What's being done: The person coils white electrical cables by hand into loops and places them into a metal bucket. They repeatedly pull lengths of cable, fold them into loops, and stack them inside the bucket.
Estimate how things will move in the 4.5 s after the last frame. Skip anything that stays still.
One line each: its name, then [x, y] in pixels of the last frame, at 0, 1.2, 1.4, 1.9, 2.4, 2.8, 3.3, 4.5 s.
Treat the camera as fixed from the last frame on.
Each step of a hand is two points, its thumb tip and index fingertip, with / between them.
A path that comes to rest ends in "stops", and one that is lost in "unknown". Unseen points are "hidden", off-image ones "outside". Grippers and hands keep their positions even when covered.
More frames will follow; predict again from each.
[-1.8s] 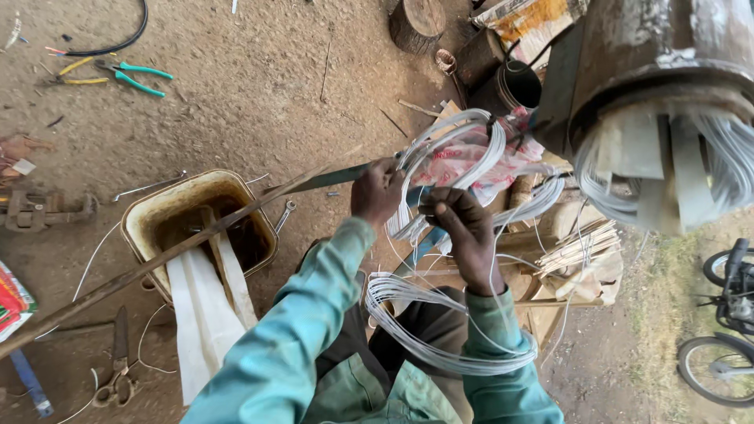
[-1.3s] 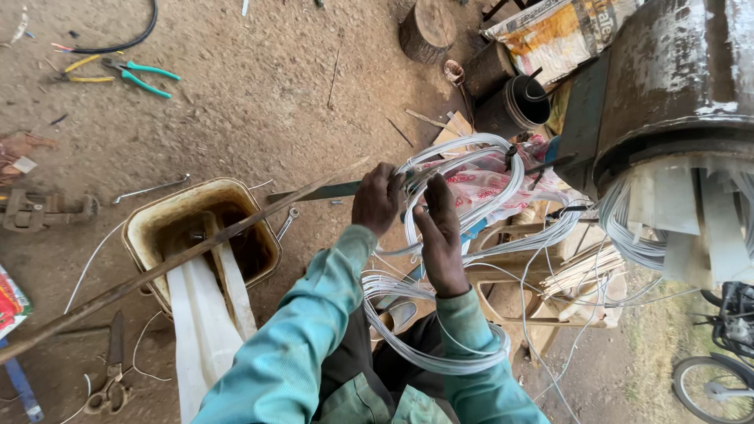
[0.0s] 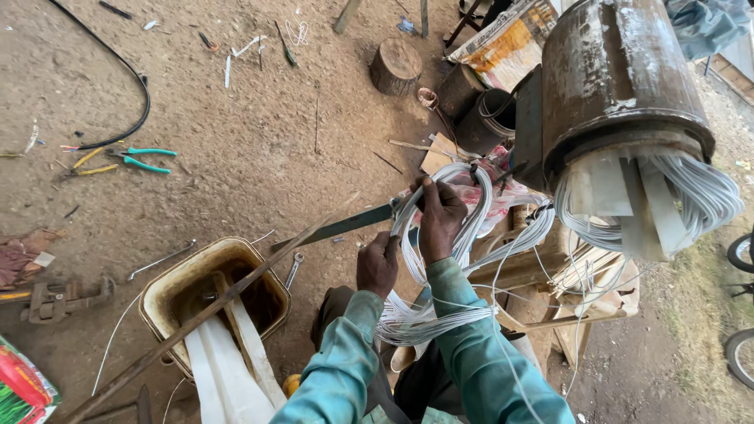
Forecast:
white wire coil: [434, 320] [435, 316] [428, 328] [482, 403] outside outside outside [604, 394]
left hand: [396, 233]/[396, 235] [413, 230]/[409, 232] [411, 247]/[397, 225] [455, 423]/[453, 412] outside/[514, 406] outside outside [487, 371]/[469, 367]
right hand: [431, 181]/[421, 181] [452, 148]/[441, 147] [418, 178]/[418, 173] [409, 257]/[389, 248] [477, 335]/[445, 311] outside outside outside/[747, 353]

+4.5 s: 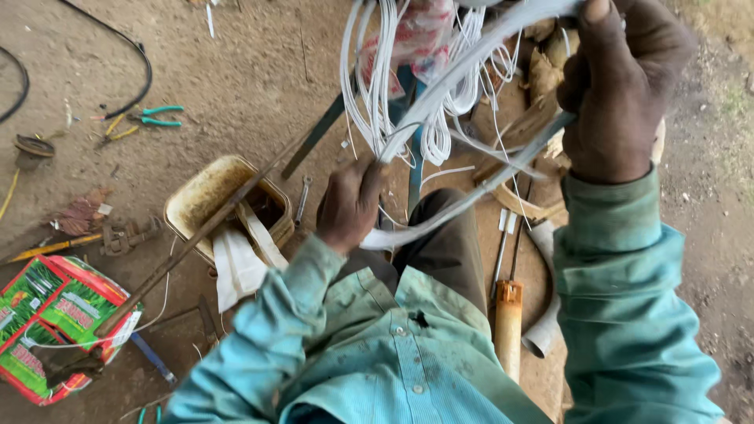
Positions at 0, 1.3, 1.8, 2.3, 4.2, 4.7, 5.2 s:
white wire coil: [471, 130] [486, 158] [518, 119] [423, 111] [437, 100] [422, 101] [463, 112]
left hand: [385, 155]/[386, 171] [491, 100]/[476, 83] outside/[482, 37] outside outside unknown
right hand: [580, 23]/[560, 12] [519, 86]/[502, 92] [551, 174]/[527, 144] [505, 198]/[484, 179] [515, 122]/[480, 117] [421, 207]/[410, 204] [457, 204]/[446, 186]

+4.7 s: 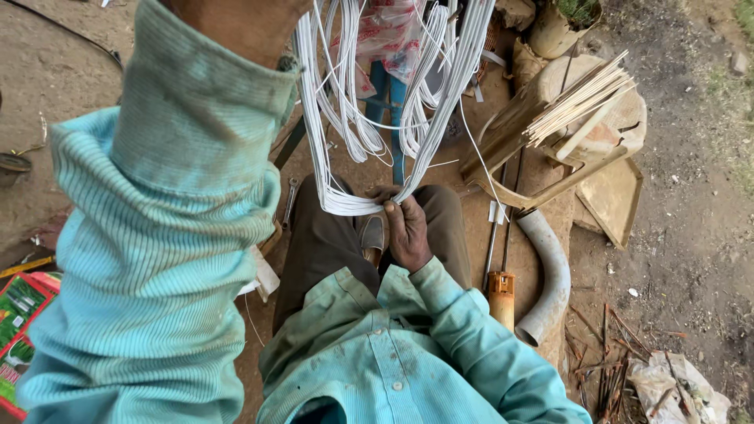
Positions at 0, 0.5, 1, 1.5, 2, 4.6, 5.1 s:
white wire coil: [383, 100] [408, 111] [419, 183] [479, 231] [456, 184] [377, 139] [338, 166]
right hand: [389, 205]/[379, 203] [415, 202]/[406, 184] [483, 196]/[463, 179] [603, 243]/[558, 226] [570, 183]/[528, 176] [447, 149]/[407, 151] [375, 162]/[369, 179]

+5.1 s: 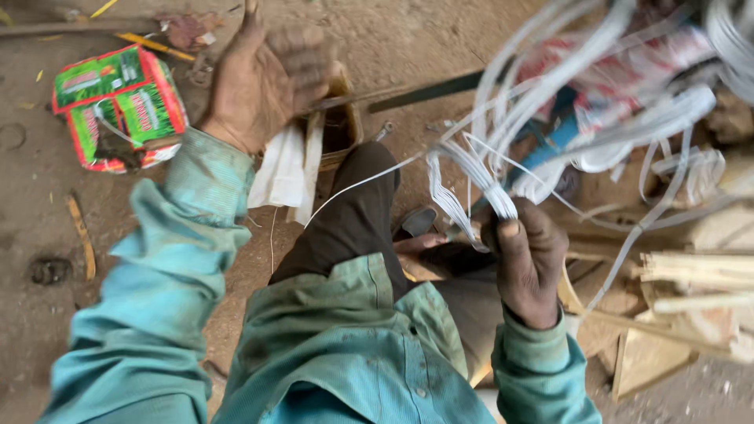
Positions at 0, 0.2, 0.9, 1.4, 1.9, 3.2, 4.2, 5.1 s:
white wire coil: [469, 194] [460, 187] [475, 208] [471, 194] [468, 181] [434, 95] [465, 130] [486, 177]
left hand: [254, 6]/[323, 36] [255, 61]/[311, 80] [302, 120]/[301, 116] [351, 159]/[354, 163] [359, 164]/[358, 169] outside/[471, 2] [470, 87]/[458, 85] [485, 144]/[482, 118]
right hand: [512, 226]/[487, 226] [505, 221]/[486, 226] [526, 243]/[515, 242] unknown

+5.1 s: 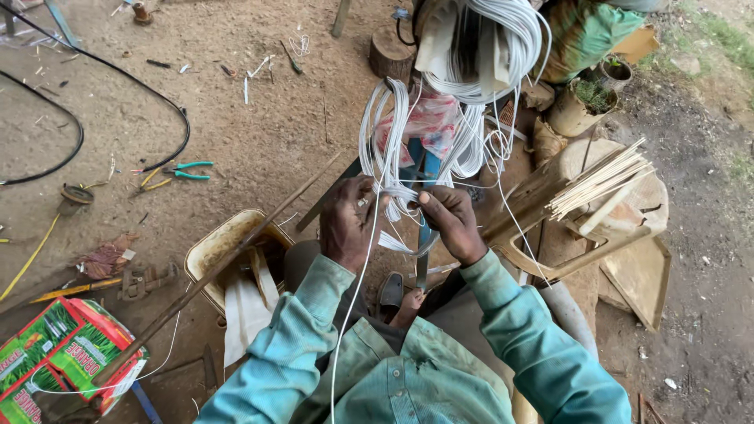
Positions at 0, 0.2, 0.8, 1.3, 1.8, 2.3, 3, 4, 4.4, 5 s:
white wire coil: [401, 218] [416, 231] [425, 230] [421, 231] [437, 206] [426, 217] [429, 208] [413, 201] [418, 209] [427, 212]
left hand: [384, 198]/[372, 184] [325, 139]/[363, 144] [412, 204]/[416, 196] [407, 197]/[405, 201] [405, 200]/[396, 174] [317, 169]/[314, 165] [380, 246]/[383, 220] [419, 129]/[424, 112] [409, 136]/[412, 140] [407, 147]/[413, 149]
right hand: [422, 196]/[412, 208] [442, 204]/[437, 222] [459, 187]/[447, 206] [442, 197]/[445, 181] [463, 168]/[463, 155] [457, 172]/[456, 156] [455, 158]/[456, 146] [481, 144]/[491, 130] [465, 155]/[467, 154] [474, 157]/[470, 136]

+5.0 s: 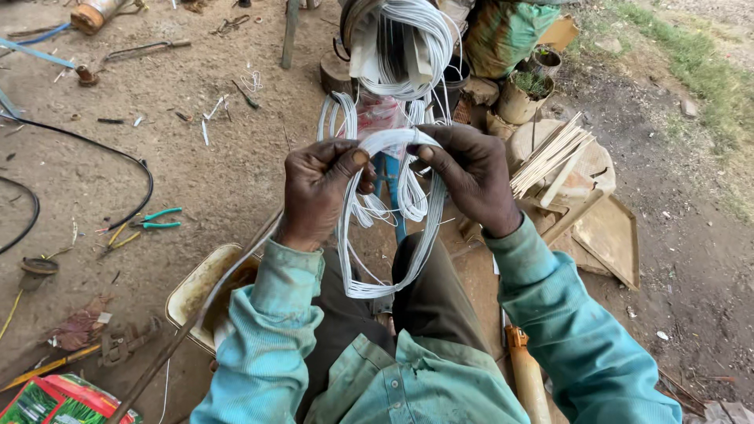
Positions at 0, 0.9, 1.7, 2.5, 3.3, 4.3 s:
white wire coil: [392, 212] [396, 205] [409, 201] [407, 198] [417, 199] [420, 198]
left hand: [361, 154]/[368, 155] [364, 150]/[375, 151] [377, 150]/[384, 150] [373, 150]/[380, 151] [394, 148]/[401, 144] [401, 156]/[412, 162]
right hand: [425, 153]/[418, 134] [412, 142]/[422, 110] [425, 143]/[433, 121] [432, 146]/[436, 125] [458, 159]/[454, 157] [479, 157]/[458, 164]

